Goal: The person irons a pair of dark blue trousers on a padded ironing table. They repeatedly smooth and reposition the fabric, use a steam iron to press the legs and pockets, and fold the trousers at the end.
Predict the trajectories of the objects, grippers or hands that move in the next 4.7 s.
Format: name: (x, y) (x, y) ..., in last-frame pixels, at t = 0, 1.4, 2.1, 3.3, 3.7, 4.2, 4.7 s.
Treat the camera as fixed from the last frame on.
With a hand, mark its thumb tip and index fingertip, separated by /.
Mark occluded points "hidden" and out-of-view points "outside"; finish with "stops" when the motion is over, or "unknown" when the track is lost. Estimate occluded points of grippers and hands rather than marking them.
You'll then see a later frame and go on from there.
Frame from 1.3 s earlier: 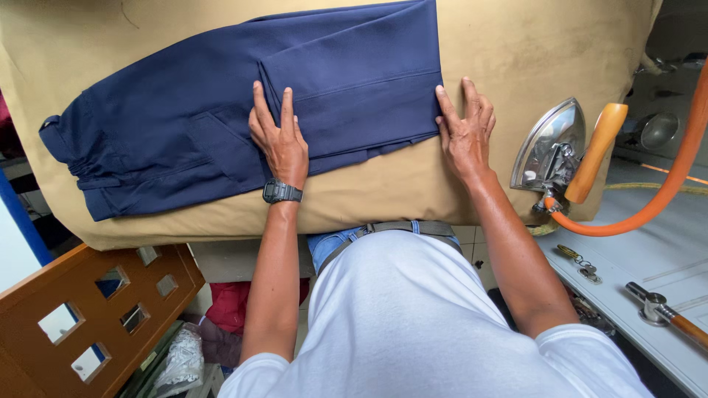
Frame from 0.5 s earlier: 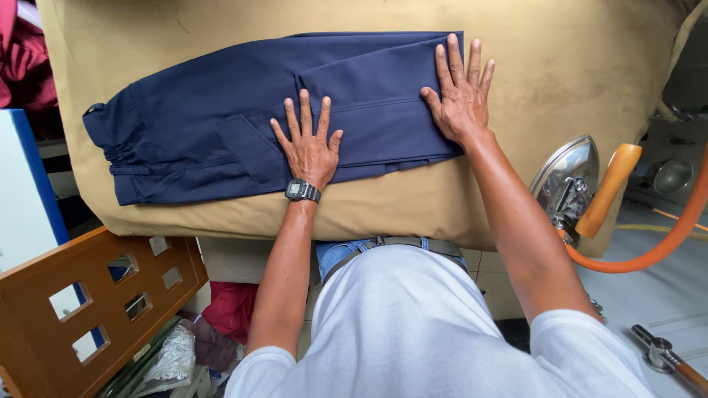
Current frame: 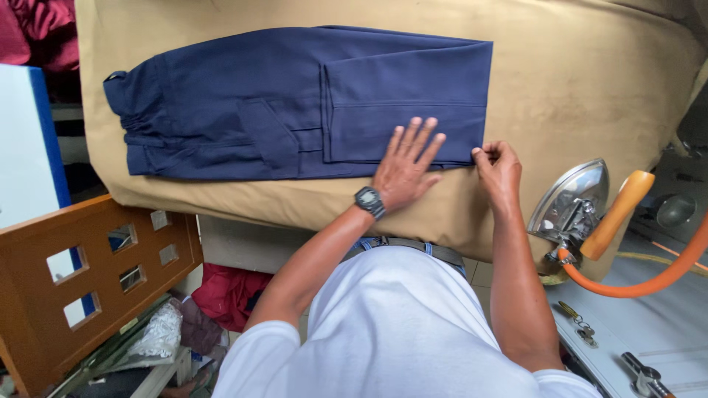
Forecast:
dark blue trousers: (299, 105) (125, 156) (150, 121) (284, 124) (359, 154) (378, 169) (378, 169)
steam iron with wooden handle: (580, 212) (580, 212) (580, 212) (580, 212) (580, 212) (580, 212) (556, 204)
left hand: (436, 177)/(440, 132) (194, 224)/(179, 184) (94, 165)/(92, 160) (209, 153)/(198, 143) (288, 181)/(278, 156) (317, 170)/(312, 141) (327, 179)/(317, 142)
right hand: (476, 148)/(481, 150) (225, 55)/(189, 26) (56, 63)/(68, 58) (358, 119)/(372, 116) (416, 143)/(451, 110) (409, 186)/(436, 153) (566, 199)/(606, 198)

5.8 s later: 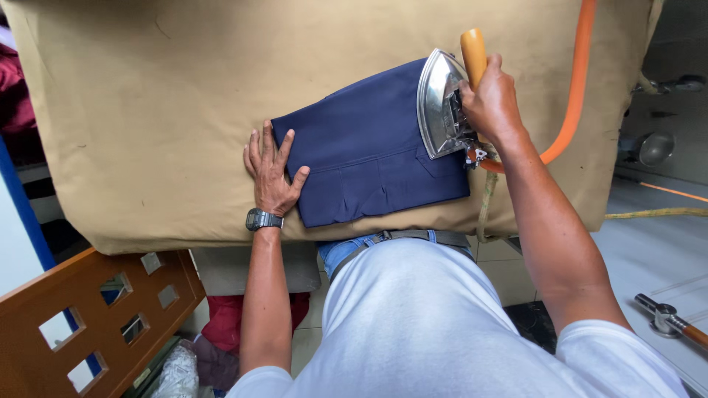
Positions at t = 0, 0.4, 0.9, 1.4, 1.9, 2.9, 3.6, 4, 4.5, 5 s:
steam iron with wooden handle: (451, 105) (444, 108) (332, 148) (317, 191) (342, 244) (367, 240) (421, 203) (448, 174) (440, 95) (510, 155)
left hand: (311, 166)/(292, 131) (311, 169)/(293, 132) (318, 222)/(296, 207) (273, 224)/(270, 215) (278, 154)/(273, 155) (270, 150)/(270, 152) (264, 145)/(263, 149) (281, 176)/(253, 152) (296, 183)/(279, 156) (295, 185)/(275, 158)
right hand: (462, 81)/(483, 64) (452, 88)/(465, 66) (337, 132)/(337, 112) (308, 186)/(297, 169) (337, 264)/(330, 255) (372, 256)/(367, 249) (433, 222)/(428, 217) (461, 178)/(466, 150) (441, 72)/(463, 50) (511, 147)/(535, 134)

